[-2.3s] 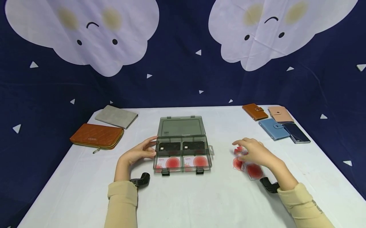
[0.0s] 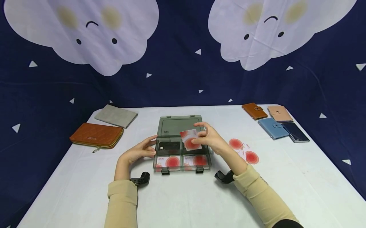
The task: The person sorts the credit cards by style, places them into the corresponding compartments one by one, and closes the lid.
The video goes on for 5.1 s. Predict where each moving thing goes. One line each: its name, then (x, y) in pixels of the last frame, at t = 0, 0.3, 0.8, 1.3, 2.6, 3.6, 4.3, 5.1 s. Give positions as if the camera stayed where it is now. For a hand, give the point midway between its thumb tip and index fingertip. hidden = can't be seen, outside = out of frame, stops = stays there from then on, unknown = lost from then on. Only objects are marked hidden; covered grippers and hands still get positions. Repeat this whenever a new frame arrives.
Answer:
red and white credit card: (190, 139) (175, 150) (168, 161) stops
red and white credit card: (234, 145) (234, 145) (234, 145) (234, 145) (231, 145) (196, 150) (194, 161) (193, 162)
right hand: (193, 133) (177, 144) (167, 154) (171, 155) (232, 140) (198, 146) (199, 157) (230, 154)

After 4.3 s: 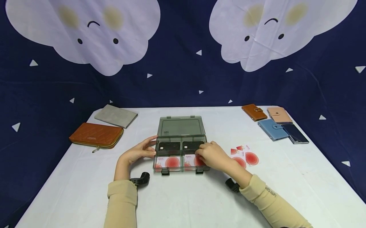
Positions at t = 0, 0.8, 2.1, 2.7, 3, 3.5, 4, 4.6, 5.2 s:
red and white credit card: (238, 160) (238, 160) (231, 146) (200, 140) (180, 150) (169, 162) stops
right hand: (199, 157) (230, 155) (234, 142) (203, 139) (188, 148) (178, 157) (186, 153) (237, 150) (247, 156)

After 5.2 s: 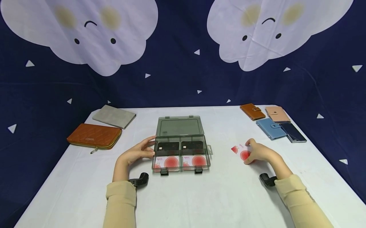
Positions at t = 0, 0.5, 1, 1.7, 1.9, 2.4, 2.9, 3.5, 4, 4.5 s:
red and white credit card: (242, 152) (236, 149) (215, 139) (194, 159) (194, 161) (194, 161) (194, 161) (194, 161) hidden hidden
translucent green lidded card box: (181, 145) (181, 145) (181, 145) (181, 145) (181, 145) (181, 145) (181, 143) (181, 149) (180, 153) (181, 152)
left hand: (155, 145) (156, 145) (156, 145) (155, 146) (155, 145) (155, 145) (155, 145) (149, 141) (174, 168) (174, 171)
right hand: (246, 155) (239, 147) (220, 137) (196, 154) (197, 157) (204, 124) (199, 121) (198, 138) (194, 174) (195, 176)

